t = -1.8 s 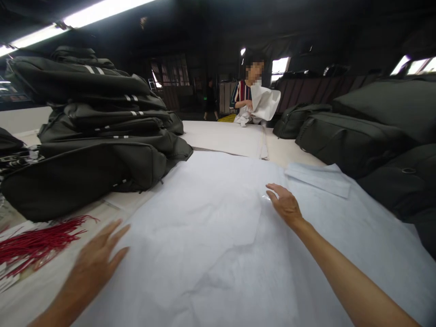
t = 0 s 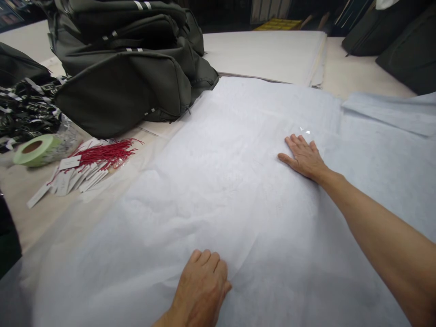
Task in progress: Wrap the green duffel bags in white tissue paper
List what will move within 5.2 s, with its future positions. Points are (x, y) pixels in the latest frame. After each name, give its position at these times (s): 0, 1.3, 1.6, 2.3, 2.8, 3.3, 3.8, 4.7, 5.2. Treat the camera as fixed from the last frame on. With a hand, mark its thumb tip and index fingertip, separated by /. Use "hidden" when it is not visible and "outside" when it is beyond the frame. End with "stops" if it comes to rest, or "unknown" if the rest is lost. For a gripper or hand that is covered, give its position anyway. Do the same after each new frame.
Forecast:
large white tissue paper sheet: (204, 200) (216, 176) (217, 174) (214, 196) stops

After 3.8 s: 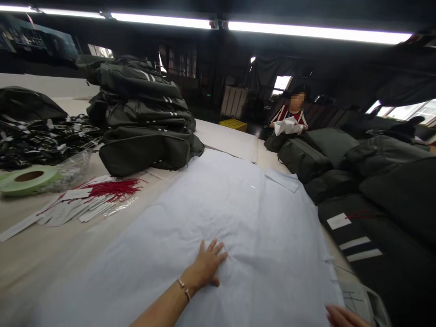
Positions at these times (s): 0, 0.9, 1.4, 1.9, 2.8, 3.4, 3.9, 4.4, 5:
left hand: (219, 288)/(226, 254) (222, 275)/(227, 258) (228, 270)/(228, 248) (233, 237)/(233, 241) (222, 260)/(226, 250) unknown
right hand: (302, 257)/(299, 256) (241, 201)/(246, 203) (249, 214)/(249, 215) (236, 231)/(239, 236) (242, 217)/(243, 221) (241, 208)/(244, 208) (248, 199)/(254, 203) (261, 295)/(257, 273) outside

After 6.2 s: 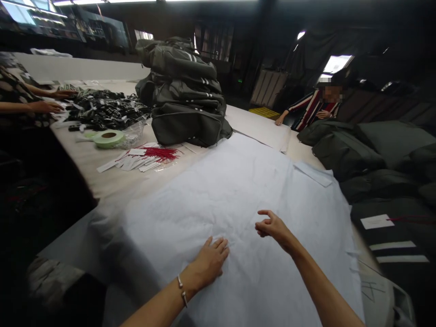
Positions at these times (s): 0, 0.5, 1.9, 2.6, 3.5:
large white tissue paper sheet: (211, 213) (211, 213) (212, 209) (199, 215) (201, 214)
left hand: (223, 273)/(231, 251) (225, 266)/(232, 252) (243, 217)/(240, 199) (194, 267)/(202, 238) (202, 315)/(214, 271)
right hand: (257, 225)/(259, 217) (247, 215)/(254, 215) (266, 193)/(274, 189) (221, 324)/(230, 287) (209, 325)/(220, 292)

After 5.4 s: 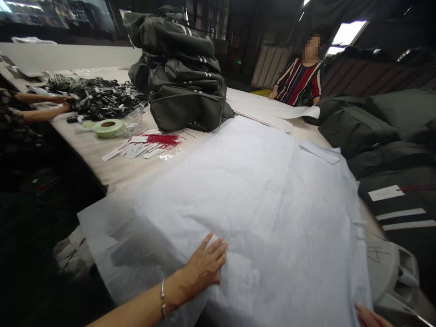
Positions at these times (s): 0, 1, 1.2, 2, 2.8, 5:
large white tissue paper sheet: (215, 200) (215, 200) (215, 200) (214, 194) (214, 185) (213, 187)
left hand: (221, 284)/(227, 257) (223, 285)/(228, 256) (221, 286)/(227, 256) (235, 263)/(236, 231) (240, 245)/(241, 221) (204, 300)/(216, 276)

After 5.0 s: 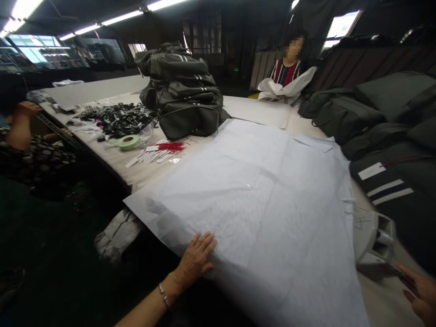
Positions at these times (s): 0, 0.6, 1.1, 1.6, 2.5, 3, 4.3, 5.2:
large white tissue paper sheet: (218, 182) (218, 182) (218, 182) (218, 182) (220, 189) (203, 188) (221, 190) (223, 189)
left hand: (210, 262)/(218, 243) (199, 255)/(210, 235) (202, 262)/(211, 240) (207, 266)/(210, 241) (189, 275)/(199, 275) (206, 277)/(205, 275) (200, 276)/(205, 273) (200, 287)/(205, 283)

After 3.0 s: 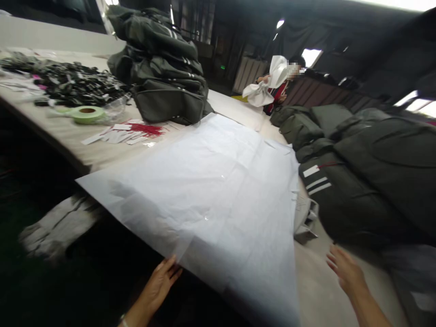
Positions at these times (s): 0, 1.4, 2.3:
large white tissue paper sheet: (181, 177) (198, 180) (200, 179)
left hand: (179, 257)/(177, 256) (174, 255)/(178, 254) (174, 263)/(177, 261)
right hand: (331, 246)/(337, 251) (248, 239)/(249, 237) (182, 258)/(187, 257)

